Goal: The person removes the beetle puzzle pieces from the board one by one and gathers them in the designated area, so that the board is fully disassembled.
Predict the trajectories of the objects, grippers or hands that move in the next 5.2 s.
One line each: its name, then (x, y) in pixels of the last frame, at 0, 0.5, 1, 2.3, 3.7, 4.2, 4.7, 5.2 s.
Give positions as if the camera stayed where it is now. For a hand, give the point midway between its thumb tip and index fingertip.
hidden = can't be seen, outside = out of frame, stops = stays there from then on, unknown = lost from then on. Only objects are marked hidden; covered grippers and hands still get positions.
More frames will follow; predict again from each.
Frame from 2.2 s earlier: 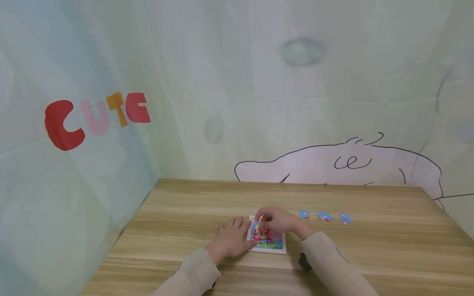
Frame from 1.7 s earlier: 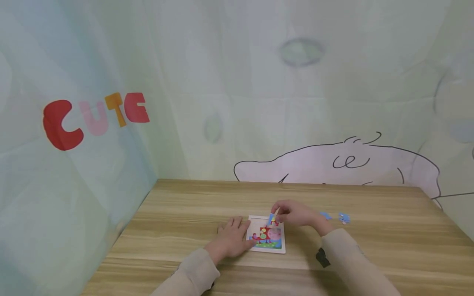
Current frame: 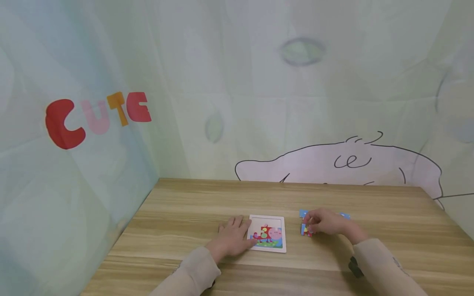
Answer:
right hand: (296, 227) (296, 228) (296, 228) (274, 214) (256, 229) stops

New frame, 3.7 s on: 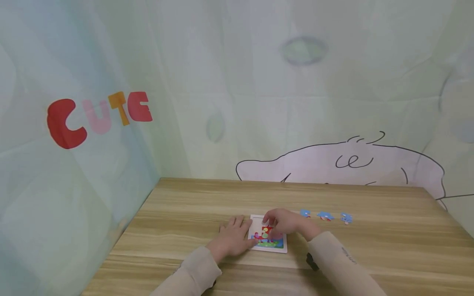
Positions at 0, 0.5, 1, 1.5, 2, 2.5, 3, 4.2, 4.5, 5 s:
red spotted puzzle piece: (267, 232) (267, 232) (266, 231) (267, 231) (267, 230) (268, 229) (268, 228) (284, 225) (295, 225) (308, 227)
right hand: (257, 229) (257, 231) (258, 230) (258, 230) (259, 229) (260, 226) (260, 223) (277, 217) (287, 218) (300, 222)

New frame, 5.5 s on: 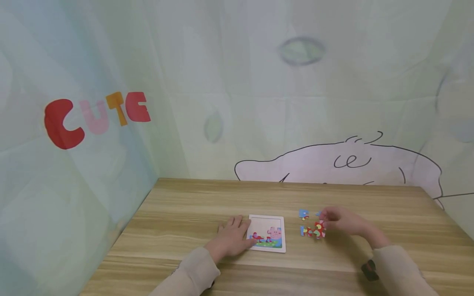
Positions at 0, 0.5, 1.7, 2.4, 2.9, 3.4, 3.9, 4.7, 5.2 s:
red spotted puzzle piece: (319, 229) (328, 231) stops
right hand: (311, 223) (319, 224) (317, 225) (317, 226) (316, 223) (307, 220) (291, 218) (269, 223) (265, 228)

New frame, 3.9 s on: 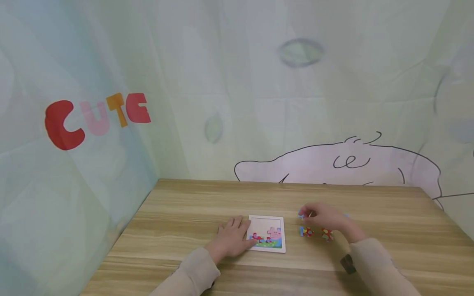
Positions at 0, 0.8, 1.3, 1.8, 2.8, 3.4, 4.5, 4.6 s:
right hand: (291, 218) (269, 223) (264, 228) (264, 232) (265, 233) (264, 229) (265, 225) (265, 225)

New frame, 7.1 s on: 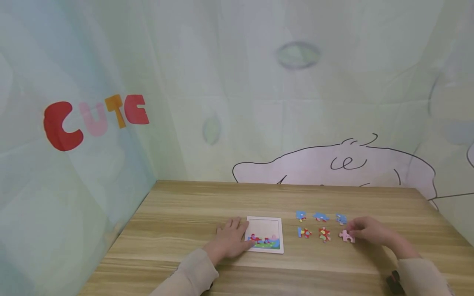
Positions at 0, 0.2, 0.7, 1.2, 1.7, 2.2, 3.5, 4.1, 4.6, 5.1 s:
right hand: (338, 231) (337, 232) (337, 232) (335, 230) (316, 218) (280, 219) (246, 240) stops

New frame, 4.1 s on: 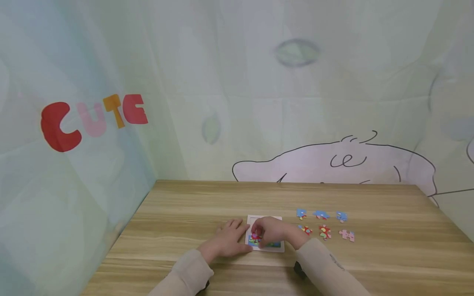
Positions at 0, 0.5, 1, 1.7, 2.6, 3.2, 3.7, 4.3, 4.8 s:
blue, green and magenta corner piece: (254, 239) (254, 239) (254, 239) (254, 239) (254, 238) (255, 238) (255, 236) (254, 234) (260, 228)
right hand: (247, 240) (247, 239) (247, 239) (247, 238) (247, 236) (248, 235) (248, 236) (248, 234) (252, 229)

